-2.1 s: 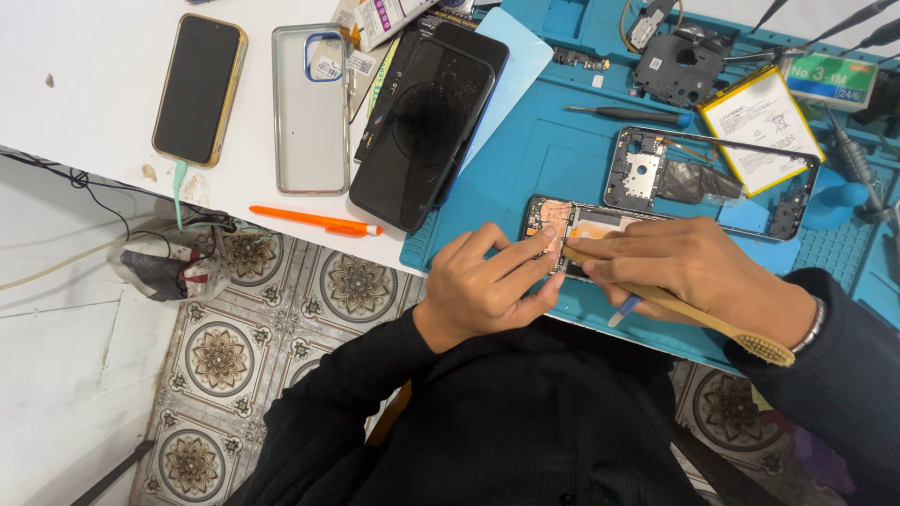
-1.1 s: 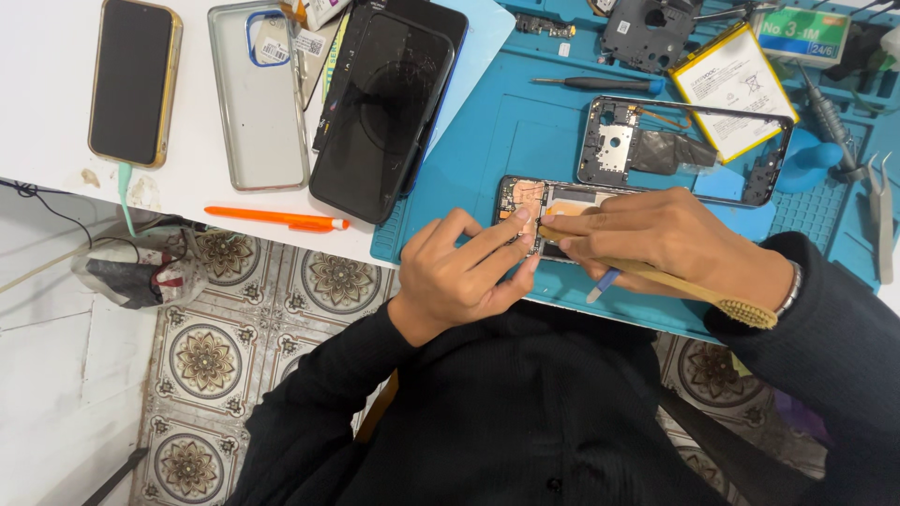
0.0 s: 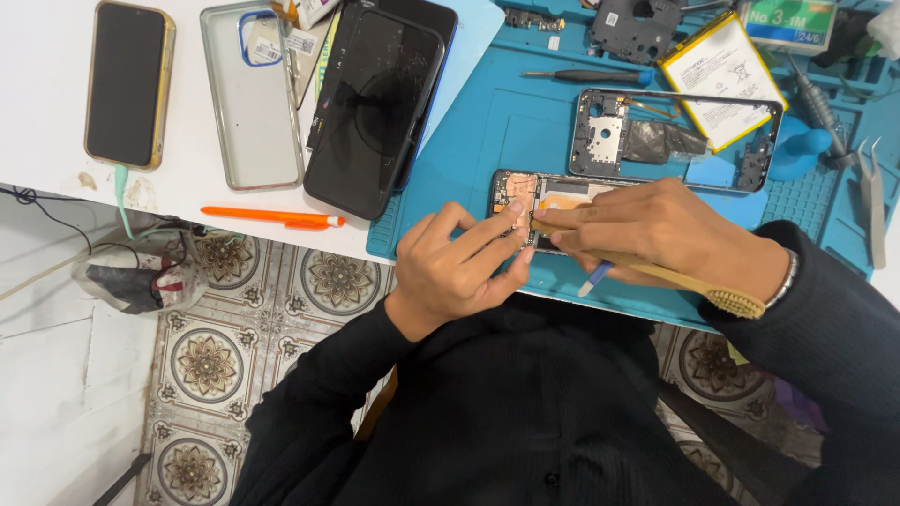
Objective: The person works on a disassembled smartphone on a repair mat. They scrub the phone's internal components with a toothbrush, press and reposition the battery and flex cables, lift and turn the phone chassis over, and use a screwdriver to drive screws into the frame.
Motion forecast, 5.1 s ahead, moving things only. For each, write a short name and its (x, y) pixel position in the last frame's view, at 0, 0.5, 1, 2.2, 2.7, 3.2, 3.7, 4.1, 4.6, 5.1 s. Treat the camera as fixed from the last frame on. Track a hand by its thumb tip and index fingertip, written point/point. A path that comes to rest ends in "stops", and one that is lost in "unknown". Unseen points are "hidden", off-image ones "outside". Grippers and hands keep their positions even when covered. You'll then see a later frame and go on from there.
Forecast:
bamboo toothbrush with small blue pry tool: (652, 270) (656, 257) (634, 264) (856, 163) (840, 183) (819, 200) (790, 99) (771, 111) outside (729, 211)
black phone housing frame: (675, 139) (675, 139) (675, 139) (675, 139) (675, 139) (675, 139) (685, 141) (676, 140) (702, 101) (602, 176)
left hand: (524, 245)/(518, 227) (523, 243)/(518, 227) (516, 245)/(509, 225) (580, 238)/(593, 193) (580, 237)/(589, 195) (581, 235)/(591, 195) (571, 239)/(576, 200) (555, 265)/(543, 191) (576, 236)/(547, 129) (538, 188)/(514, 103)
right hand: (598, 280)/(552, 233) (596, 253)/(542, 201) (587, 264)/(542, 221) (747, 218)/(749, 196) (725, 224)/(732, 203) (715, 224)/(723, 208) (820, 141)/(826, 109) (804, 147)/(805, 111) (848, 89)/(869, 63) (727, 226)/(722, 197)

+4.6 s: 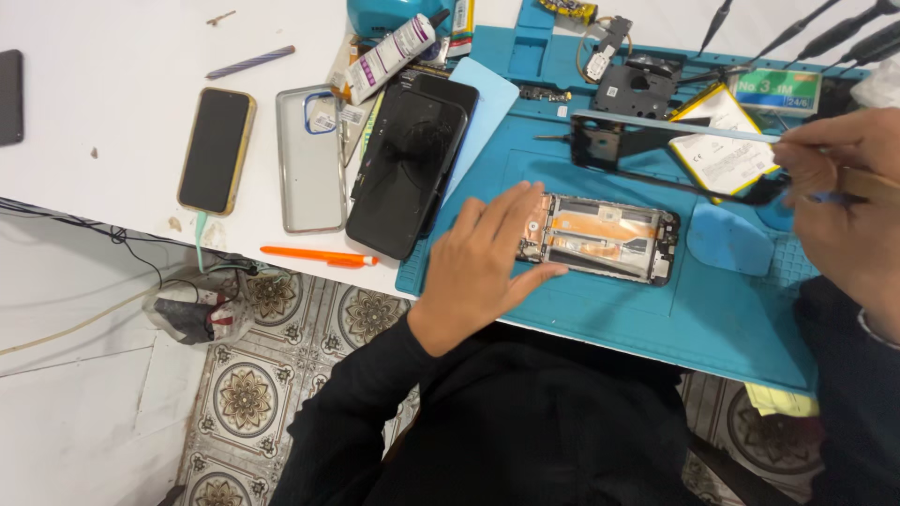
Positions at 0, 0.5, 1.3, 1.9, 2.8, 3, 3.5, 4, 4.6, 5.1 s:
bamboo toothbrush with small blue pry tool: (861, 183) (703, 254) (685, 208) (804, 128) (809, 116) (769, 178) (717, 269) (654, 240) (644, 208) (639, 214)
black phone housing frame: (681, 160) (599, 224) (589, 233) (574, 308) stops
white battery with yellow edges: (723, 142) (723, 142) (723, 142) (723, 142) (744, 135) (683, 174) (647, 206) (616, 233) (606, 235) (606, 237)
left hand: (564, 272)/(534, 185) (524, 231)/(506, 166) (529, 245)/(517, 200) (496, 294)/(525, 273) (546, 329)/(533, 262) (547, 279)/(535, 233) (577, 279)/(569, 223) (575, 289)/(566, 257) (572, 286)/(567, 256) (562, 256)/(557, 203)
right hand: (786, 153)/(802, 133) (702, 267)/(695, 242) (672, 229)/(694, 212) (731, 174)/(793, 130) (741, 175)/(813, 123) (680, 211)/(744, 140) (663, 242)/(716, 172) (636, 276)/(646, 183) (646, 244)/(633, 181) (636, 260)/(636, 208)

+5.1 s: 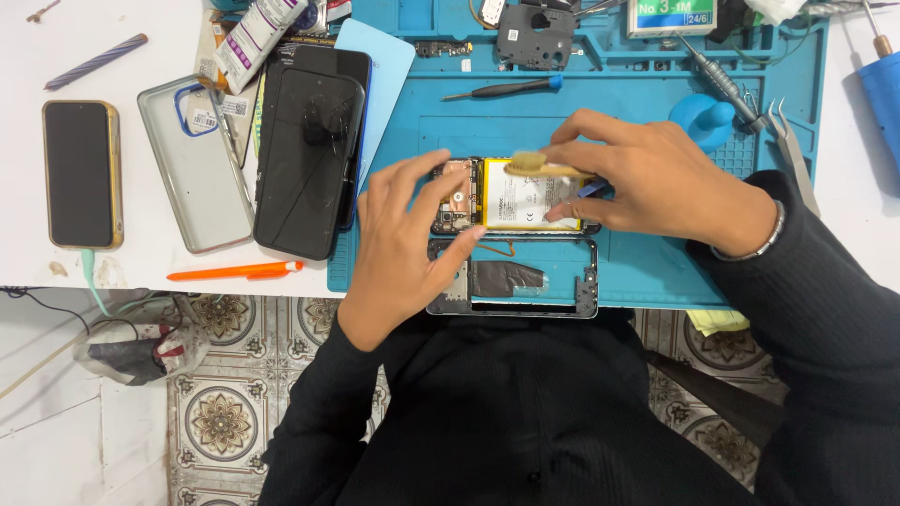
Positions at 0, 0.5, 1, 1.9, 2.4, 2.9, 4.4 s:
bamboo toothbrush with small blue pry tool: (551, 169) (550, 174) (541, 197) (566, 177) (562, 196) (537, 208) (464, 99)
left hand: (478, 231)/(460, 173) (482, 230)/(455, 167) (483, 227)/(453, 142) (487, 221)/(493, 178) (462, 177)/(454, 158) (456, 156)/(449, 153) (456, 205)/(441, 170)
right hand: (557, 219)/(548, 163) (559, 220)/(542, 166) (564, 219)/(530, 178) (561, 212)/(540, 158) (565, 210)/(531, 169) (560, 227)/(523, 171) (478, 153)/(486, 129)

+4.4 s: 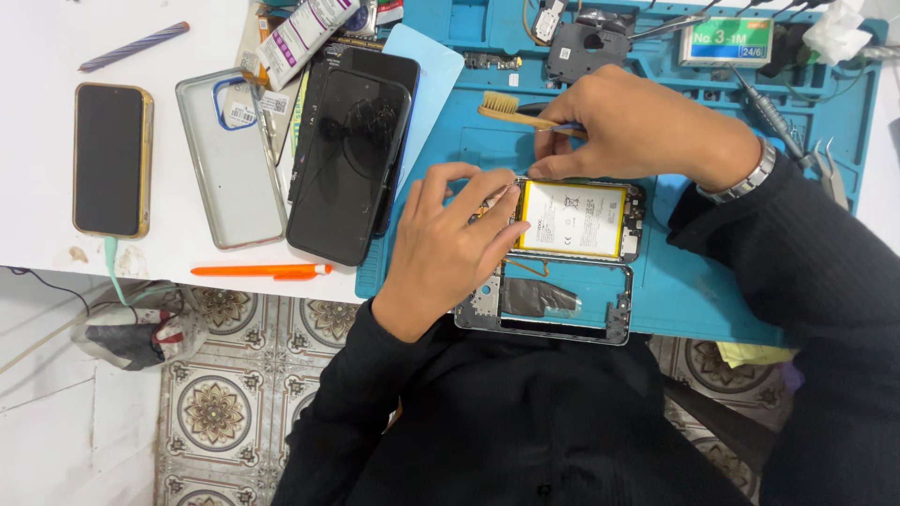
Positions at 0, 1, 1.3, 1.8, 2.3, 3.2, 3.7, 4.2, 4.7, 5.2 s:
left hand: (520, 229)/(509, 194) (529, 224)/(519, 184) (528, 221)/(522, 180) (528, 218)/(524, 179) (517, 221)/(511, 179) stops

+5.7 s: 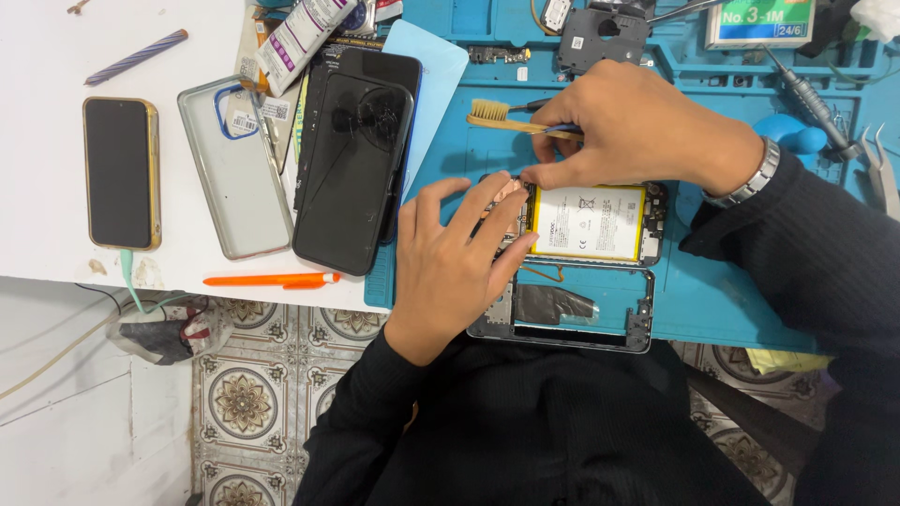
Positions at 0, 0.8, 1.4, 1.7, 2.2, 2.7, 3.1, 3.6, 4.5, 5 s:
bamboo toothbrush with small blue pry tool: (523, 126) (525, 118) (522, 119) (520, 118) (519, 108) (519, 110) (526, 113) (522, 120) (519, 120) (514, 108)
right hand: (540, 180)/(557, 154) (536, 174)/(561, 154) (538, 176)/(558, 153) (539, 176)/(559, 151) (541, 174)/(554, 154) (537, 176)/(553, 157) (543, 164)/(547, 159) (546, 176)/(540, 172) (546, 173)/(539, 165) (540, 176)/(544, 162)

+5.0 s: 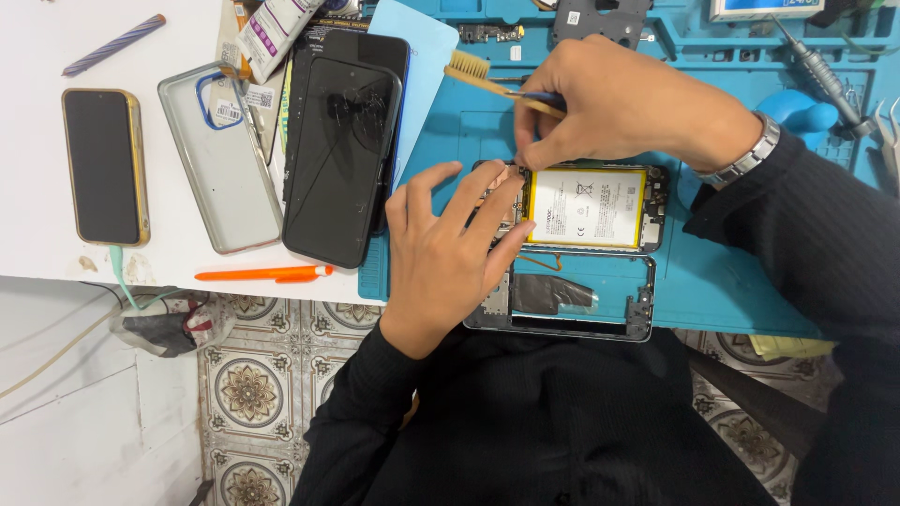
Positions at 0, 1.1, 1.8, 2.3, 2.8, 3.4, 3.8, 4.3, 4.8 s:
bamboo toothbrush with small blue pry tool: (503, 90) (437, 120) (455, 107) (451, 107) (444, 107) (434, 95) (590, 435) (594, 271) (597, 139)
left hand: (525, 225)/(512, 178) (509, 234)/(495, 192) (508, 229)/(496, 181) (509, 227)/(495, 181) (508, 228)/(495, 183) (490, 248)/(472, 203) (477, 248)/(461, 201) (465, 245)/(445, 199) (495, 232)/(483, 191)
right hand: (533, 162)/(537, 147) (505, 173)/(513, 148) (503, 153)/(507, 133) (504, 156)/(509, 135) (500, 159)/(509, 135) (472, 143)/(478, 103) (610, 310)/(572, 244) (735, 308)/(739, 259) (641, 173)/(630, 141)

